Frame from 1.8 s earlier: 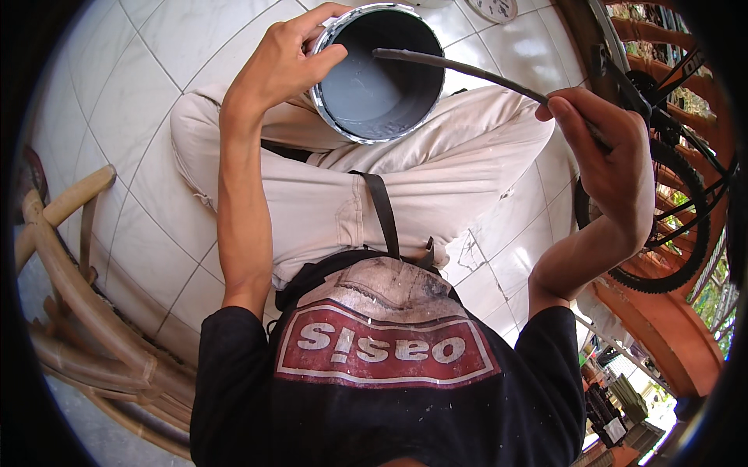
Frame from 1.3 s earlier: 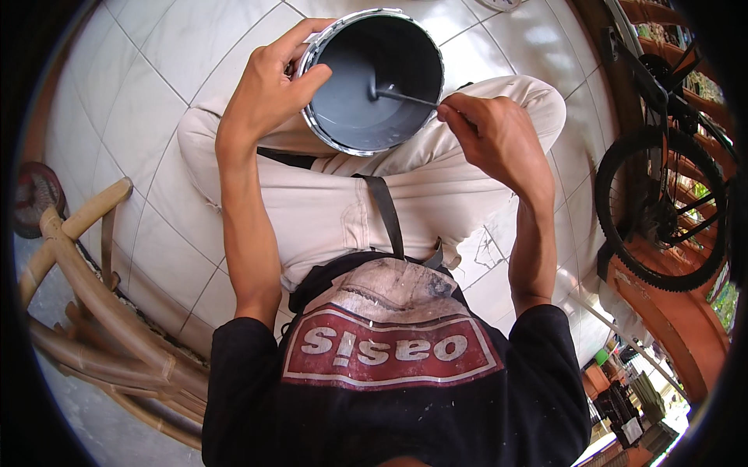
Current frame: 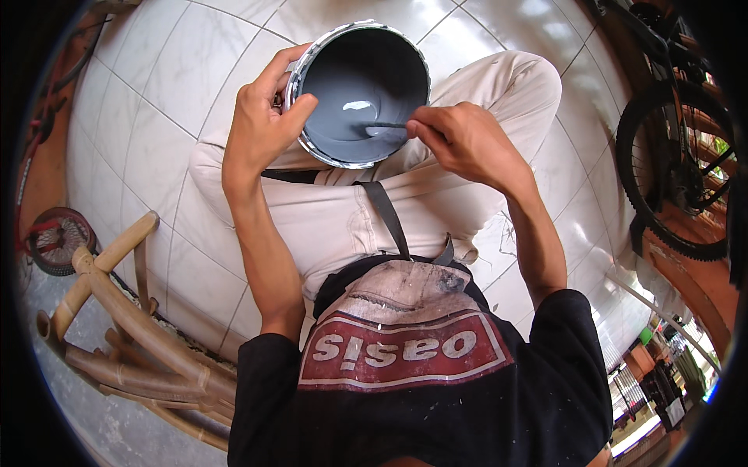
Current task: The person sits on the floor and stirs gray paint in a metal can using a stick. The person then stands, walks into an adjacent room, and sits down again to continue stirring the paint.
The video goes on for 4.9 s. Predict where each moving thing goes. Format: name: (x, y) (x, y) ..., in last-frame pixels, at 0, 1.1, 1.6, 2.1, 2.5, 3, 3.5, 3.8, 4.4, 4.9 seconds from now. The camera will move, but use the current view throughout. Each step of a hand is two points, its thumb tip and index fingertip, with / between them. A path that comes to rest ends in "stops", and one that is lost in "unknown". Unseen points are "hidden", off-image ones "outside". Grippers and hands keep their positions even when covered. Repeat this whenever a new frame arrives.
paint-coated stirring stick: (395, 126) (396, 81) (415, 74) (411, 82) (393, 106) (401, 99) (385, 94) (403, 79) (371, 119) (391, 111)
right hand: (420, 121)/(428, 124) (424, 99)/(432, 104) (432, 92)/(437, 100) (427, 105)/(434, 108) (425, 107)/(431, 112) (432, 104)/(439, 107) (416, 100)/(422, 104) (418, 96)/(424, 100) (400, 117)/(407, 119) (420, 119)/(426, 122)

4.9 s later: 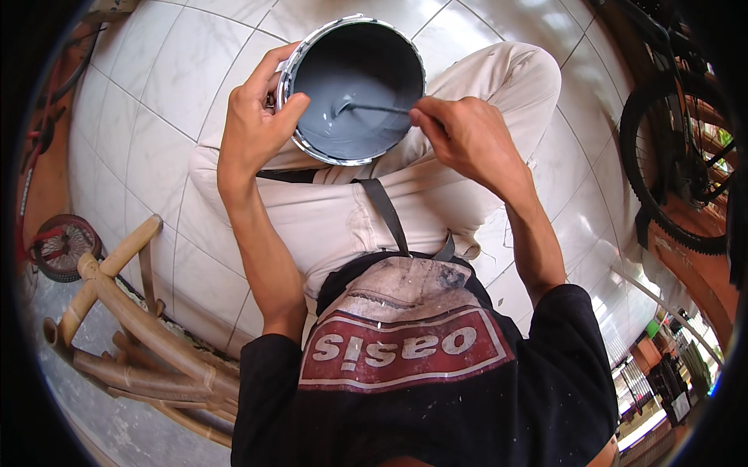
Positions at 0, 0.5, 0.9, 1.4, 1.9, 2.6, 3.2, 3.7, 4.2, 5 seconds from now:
paint-coated stirring stick: (388, 109) (401, 107) (398, 126) (409, 105) (421, 89) (404, 79) (350, 102) (380, 74) (385, 87) (387, 110)
right hand: (417, 116)/(423, 118) (425, 126)/(433, 129) (432, 120)/(446, 129) (435, 118)/(449, 123) (444, 109)/(460, 119) (419, 104)/(426, 105) (382, 106)/(390, 108) (385, 100)/(393, 101) (399, 111)/(410, 114) (414, 123)/(422, 128)

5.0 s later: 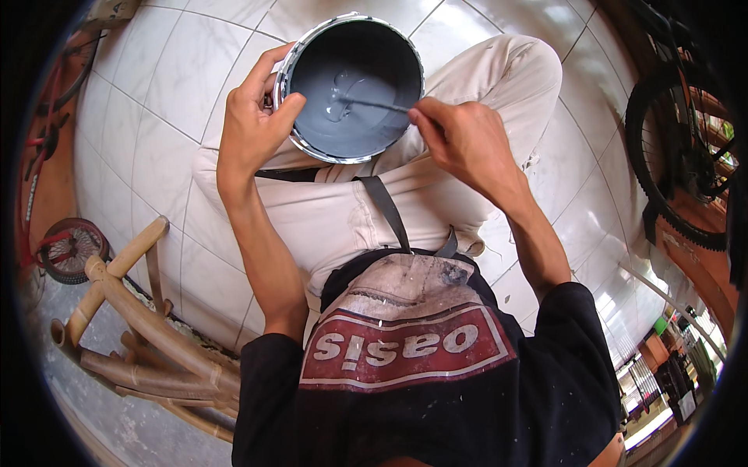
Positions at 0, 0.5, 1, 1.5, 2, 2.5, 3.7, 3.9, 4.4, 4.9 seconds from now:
paint-coated stirring stick: (386, 106) (415, 87) (405, 108) (399, 124) (406, 78) (398, 114) (389, 103) (408, 101) (413, 94) (408, 105)
left hand: (297, 95)/(299, 47) (299, 95)/(302, 48) (300, 97)/(303, 49) (301, 97)/(303, 49) (300, 98)/(301, 51) (301, 96)/(302, 50) (302, 95)/(306, 48) (306, 96)/(310, 49) (315, 90)/(316, 47) (320, 90)/(322, 45)
right hand: (413, 119)/(422, 123) (431, 116)/(438, 119) (431, 121)/(437, 123) (423, 118)/(434, 123) (422, 102)/(429, 107) (420, 106)/(431, 117) (412, 109)/(423, 118) (432, 102)/(443, 104) (439, 92)/(451, 82) (442, 93)/(452, 99)

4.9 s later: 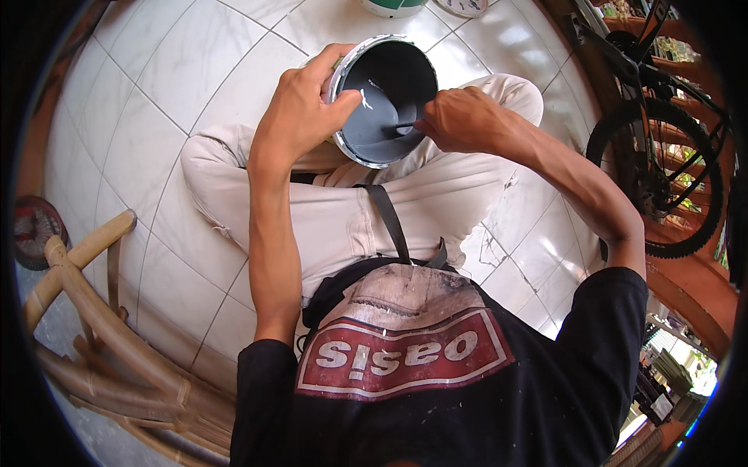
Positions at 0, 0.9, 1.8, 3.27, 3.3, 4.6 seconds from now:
paint-coated stirring stick: (408, 125) (390, 114) (362, 102) (389, 119) (384, 102) (394, 94)
right hand: (441, 118)/(447, 124) (409, 101)/(431, 104) (400, 95)/(408, 99) (409, 99)/(433, 102) (409, 103)/(432, 105) (410, 106)/(431, 108)

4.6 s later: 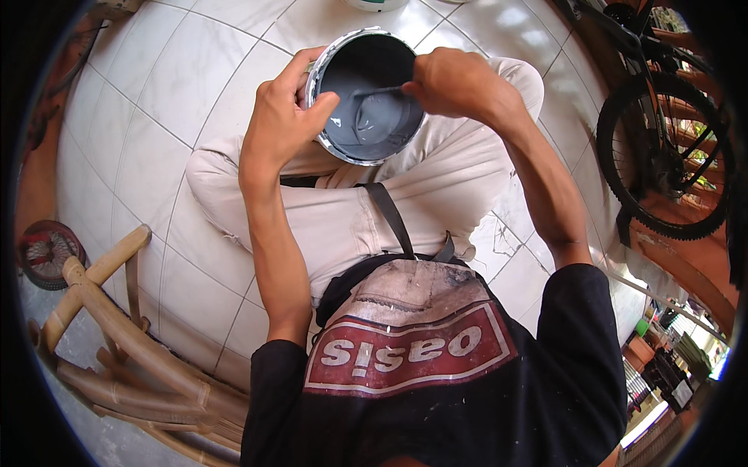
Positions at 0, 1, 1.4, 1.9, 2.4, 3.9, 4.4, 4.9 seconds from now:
paint-coated stirring stick: (388, 90) (386, 121) (384, 122) (374, 82) (400, 82) (400, 82) (379, 113) (381, 77)
right hand: (405, 100)/(427, 100) (413, 110)/(420, 103) (395, 102)/(415, 100) (396, 91)/(418, 91) (402, 89)/(422, 89) (401, 87)/(422, 88) (389, 95)/(407, 90) (401, 88)/(418, 88)

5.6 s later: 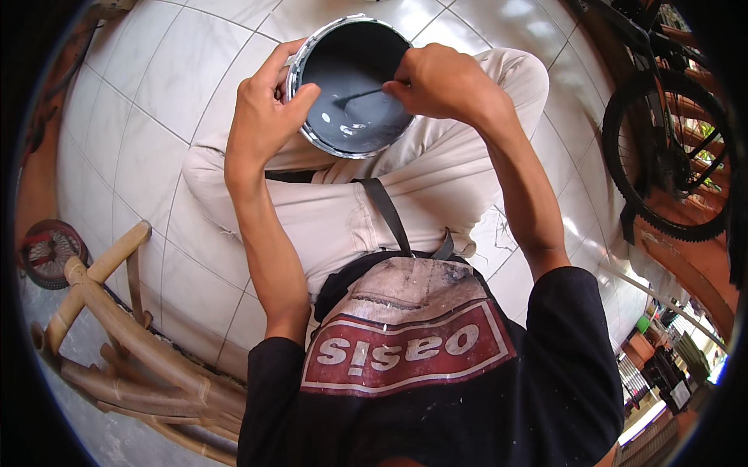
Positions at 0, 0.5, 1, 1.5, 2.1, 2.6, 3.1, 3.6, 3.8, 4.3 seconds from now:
open bucket of gray paint: (354, 86) (315, 76) (313, 82) (312, 82) (322, 76) (322, 72) (318, 71) (308, 72) (305, 76) (307, 50)
paint-coated stirring stick: (369, 92) (353, 59) (330, 80) (341, 66) (332, 53) (336, 31) (335, 34) (330, 34) (319, 43) (291, 52)
left hand: (310, 86)/(309, 46) (257, 72)/(264, 49) (257, 84)/(265, 56) (243, 73)/(268, 58) (237, 68)/(266, 54) (240, 64)/(267, 51) (241, 65)/(265, 56) (254, 58)/(252, 67) (277, 37)/(284, 53) outside/(272, 24)
right hand: (395, 88)/(406, 88) (366, 49)/(357, 55) (332, 67)/(336, 72) (343, 50)/(344, 57) (379, 8)/(363, 27) outside outside (351, 35)/(347, 24) (318, 36)/(325, 31) (292, 49)/(312, 48)

